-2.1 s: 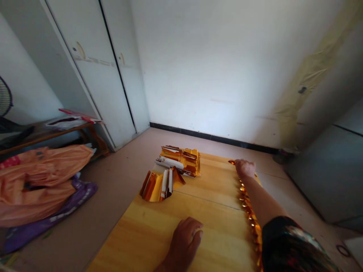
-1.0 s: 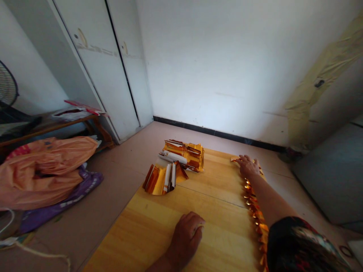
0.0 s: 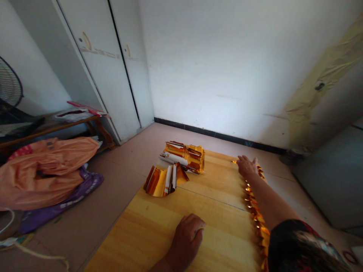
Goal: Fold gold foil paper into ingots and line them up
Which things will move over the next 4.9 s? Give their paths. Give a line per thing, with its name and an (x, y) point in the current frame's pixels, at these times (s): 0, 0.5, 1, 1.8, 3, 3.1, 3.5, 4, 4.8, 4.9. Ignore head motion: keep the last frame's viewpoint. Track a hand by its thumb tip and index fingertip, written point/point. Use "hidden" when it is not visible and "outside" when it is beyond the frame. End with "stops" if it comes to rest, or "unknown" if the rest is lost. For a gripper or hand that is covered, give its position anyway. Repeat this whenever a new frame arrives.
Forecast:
gold foil sheet with white back: hidden hidden hidden (163, 183) (203, 216) (203, 210) (203, 218) (202, 228) stops
left hand: (199, 230)/(205, 231) (195, 219)/(200, 220) (177, 206)/(178, 201) (165, 185)/(165, 191) (194, 221)/(191, 217) (194, 219)/(192, 211) (191, 227)/(191, 213) (192, 223)/(198, 219) (188, 216)/(191, 215) (189, 216)/(191, 216)
right hand: (242, 164)/(236, 165) (198, 185)/(192, 181) (184, 193)/(181, 189) (193, 210)/(188, 209) (210, 220)/(217, 201) (212, 220)/(222, 198) (210, 215)/(216, 197) (206, 213)/(200, 195) (215, 253)/(200, 227) (210, 247)/(200, 232)

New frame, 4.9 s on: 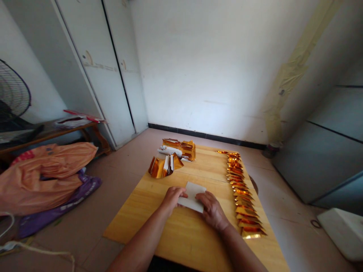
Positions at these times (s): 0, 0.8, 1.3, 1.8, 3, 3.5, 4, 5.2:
gold foil sheet with white back: (193, 196) (195, 191) (196, 194) (197, 194) (198, 193) (199, 194) (198, 196) (200, 189)
left hand: (185, 189)/(187, 191) (188, 196)/(190, 179) (189, 194)/(192, 184) (192, 194)/(192, 195) (194, 196)/(201, 193) (195, 197)/(200, 193) (189, 196)/(200, 194) (197, 186)/(194, 188)
right hand: (201, 208)/(194, 200) (205, 191)/(205, 192) (207, 190)/(205, 191) (207, 191)/(205, 191) (199, 197)/(201, 197) (201, 199)/(201, 196) (206, 200)/(201, 196) (207, 189)/(207, 191)

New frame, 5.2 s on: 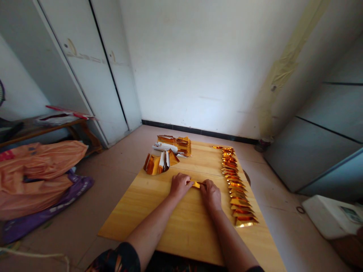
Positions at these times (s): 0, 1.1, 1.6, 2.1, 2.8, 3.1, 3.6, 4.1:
left hand: (193, 181)/(190, 183) (189, 180)/(189, 182) (189, 180)/(189, 182) (190, 182)/(190, 181) (193, 186)/(192, 184) (192, 187)/(191, 184) (187, 186)/(191, 185) (188, 187)/(192, 182)
right hand: (203, 184)/(203, 186) (206, 186)/(203, 187) (206, 187)/(204, 187) (206, 187)/(204, 185) (204, 187)/(205, 188) (198, 188)/(205, 187) (208, 190)/(205, 188) (207, 188)/(205, 184)

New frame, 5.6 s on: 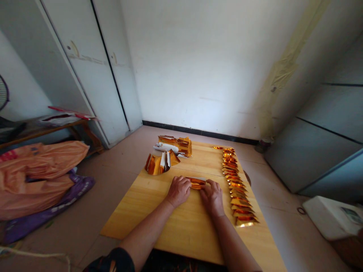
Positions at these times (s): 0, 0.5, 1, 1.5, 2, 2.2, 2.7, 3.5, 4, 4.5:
left hand: (188, 187)/(190, 189) (187, 188)/(190, 189) (187, 183)/(187, 187) (186, 183)/(186, 184) (185, 184)/(185, 183) (186, 183)/(185, 183) (187, 184)/(188, 186) stops

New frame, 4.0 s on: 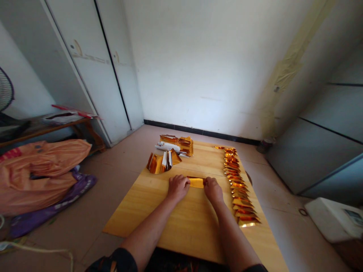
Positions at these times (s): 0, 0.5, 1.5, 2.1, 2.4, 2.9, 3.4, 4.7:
gold foil sheet with white back: (196, 183) (195, 184) (196, 188) (196, 188) (197, 188) (197, 190) stops
left hand: (187, 184)/(189, 184) (187, 185)/(189, 184) (189, 190)/(190, 187) (188, 190)/(192, 175) (187, 190)/(191, 189) (185, 197)/(191, 196) (191, 205)/(192, 196) (190, 193)/(191, 195)
right hand: (208, 184)/(205, 183) (208, 185)/(204, 186) (205, 192)/(206, 179) (205, 194)/(204, 191) (208, 193)/(204, 193) (210, 198)/(204, 196) (205, 199)/(198, 192) (205, 191)/(201, 178)

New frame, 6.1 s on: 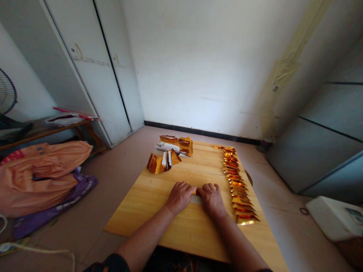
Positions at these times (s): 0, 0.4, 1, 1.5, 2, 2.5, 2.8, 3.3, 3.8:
left hand: (191, 193)/(195, 192) (193, 194)/(194, 196) (194, 194)/(195, 196) (194, 203)/(194, 199) (194, 202)/(194, 198) (192, 201)/(194, 199) (192, 202)/(193, 201) (192, 200)/(193, 201) (192, 205)/(197, 199)
right hand: (201, 194)/(198, 193) (215, 191)/(209, 189) (209, 200)/(202, 199) (206, 202)/(202, 197) (201, 199)/(200, 200) (205, 203)/(200, 202) (203, 198)/(201, 201) (201, 195)/(202, 197) (200, 195)/(202, 196)

